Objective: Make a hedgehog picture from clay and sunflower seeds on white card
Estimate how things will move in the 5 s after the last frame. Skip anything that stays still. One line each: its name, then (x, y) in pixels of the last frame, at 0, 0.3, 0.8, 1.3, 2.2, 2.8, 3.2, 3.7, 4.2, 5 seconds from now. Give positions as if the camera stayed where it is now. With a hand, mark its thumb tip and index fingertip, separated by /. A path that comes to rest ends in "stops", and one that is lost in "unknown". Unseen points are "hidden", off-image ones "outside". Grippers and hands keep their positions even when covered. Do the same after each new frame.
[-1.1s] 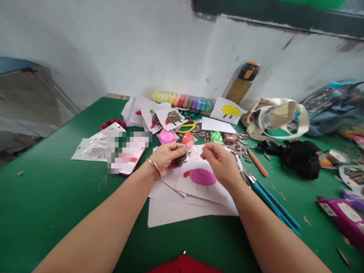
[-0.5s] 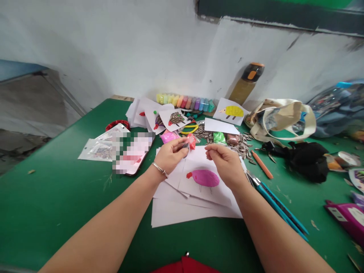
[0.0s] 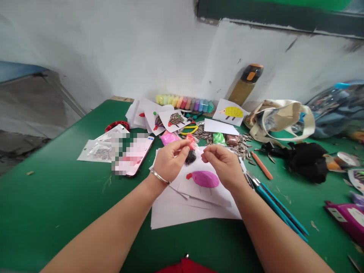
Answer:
left hand: (189, 147)/(191, 143) (200, 151)/(201, 157) (198, 149)/(199, 155) (198, 149)/(197, 156) (197, 149)/(196, 155) (196, 149)/(196, 156) (195, 149)/(195, 154) (195, 149)/(196, 154) (197, 149)/(196, 155) (193, 153)/(193, 160)
right hand: (205, 153)/(204, 154) (202, 155)/(201, 160) (205, 153)/(200, 151) (204, 152)/(208, 161) (209, 151)/(204, 150) (206, 153)/(204, 155) (205, 153)/(205, 159) (207, 152)/(203, 151) (206, 153)/(209, 159) (204, 168)/(199, 168)

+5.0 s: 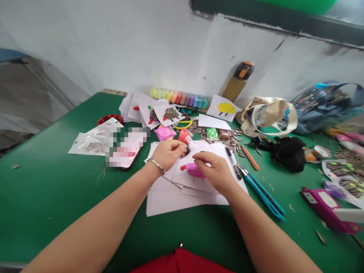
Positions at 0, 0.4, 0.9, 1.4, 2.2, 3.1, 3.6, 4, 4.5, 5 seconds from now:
left hand: (187, 145)/(187, 153) (182, 160)/(185, 160) (184, 178)/(184, 168) (185, 179)/(185, 165) (184, 178)/(184, 168) stops
right hand: (198, 160)/(193, 160) (194, 161)/(190, 165) (192, 164)/(194, 169) (193, 164)/(189, 166) (187, 165)/(183, 167) (194, 165)/(187, 166) stops

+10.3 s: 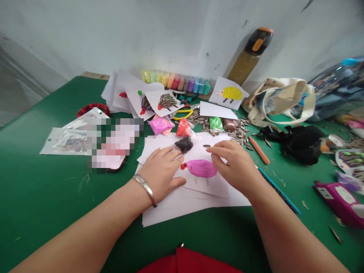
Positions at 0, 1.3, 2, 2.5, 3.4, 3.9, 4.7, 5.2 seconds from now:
bag of pink clay: (160, 125) (160, 125) (162, 123) (172, 127) (175, 126) (175, 131) stops
bag of brown clay: (230, 124) (230, 124) (230, 124) (230, 124) (231, 119) (221, 134) (201, 152) (201, 162)
left hand: (185, 179)/(183, 164) (190, 150)/(184, 139) (169, 131)/(166, 121) (169, 133)/(171, 126) (183, 135)/(189, 132) (205, 143)/(198, 132) (210, 153)/(206, 154) (208, 155)/(195, 166)
right hand: (214, 154)/(205, 152) (221, 149)/(210, 149) (220, 149)/(209, 150) (228, 142)/(218, 141) (234, 125)/(229, 116) (222, 148)/(221, 130) (210, 151)/(209, 153) (208, 156)/(204, 157)

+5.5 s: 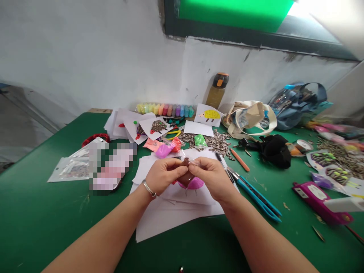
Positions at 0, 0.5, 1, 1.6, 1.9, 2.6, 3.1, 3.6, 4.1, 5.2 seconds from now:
bag of brown clay: (185, 174) (183, 179) (184, 180) (185, 181) (185, 181) (185, 182) (184, 185) (184, 186) (183, 192) (184, 193)
left hand: (189, 168)/(186, 173) (187, 170)/(183, 180) (189, 170)/(185, 179) (189, 171)/(190, 176) (191, 171)/(190, 173) (191, 174)/(188, 178) (189, 175)/(186, 180) (188, 175)/(187, 178) (190, 179)/(185, 187) (192, 181)/(189, 184)
right hand: (189, 165)/(191, 171) (187, 171)/(186, 174) (188, 171)/(188, 172) (191, 170)/(193, 174) (191, 172)/(192, 175) (191, 173)/(191, 177) (191, 176)/(189, 179) (190, 176)/(191, 181) (190, 179)/(189, 179) (192, 176)/(193, 182)

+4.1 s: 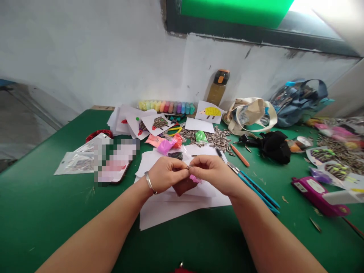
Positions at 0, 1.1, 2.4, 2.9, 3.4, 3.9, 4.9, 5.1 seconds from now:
bag of brown clay: (184, 183) (185, 184) (179, 188) (180, 189) (178, 190) (178, 189) (177, 186) (177, 185)
left hand: (191, 171)/(186, 179) (193, 173)/(190, 177) (190, 178)/(187, 181) (190, 178)/(185, 183) (191, 180)/(187, 185) (189, 179)/(187, 184) (188, 175)/(184, 179) (188, 173)/(183, 178)
right hand: (191, 171)/(190, 172) (193, 169)/(193, 174) (193, 177)/(189, 180) (193, 178)/(191, 181) (194, 178)/(193, 182) (194, 178)/(193, 180) (192, 175)/(190, 179) (190, 173)/(190, 177)

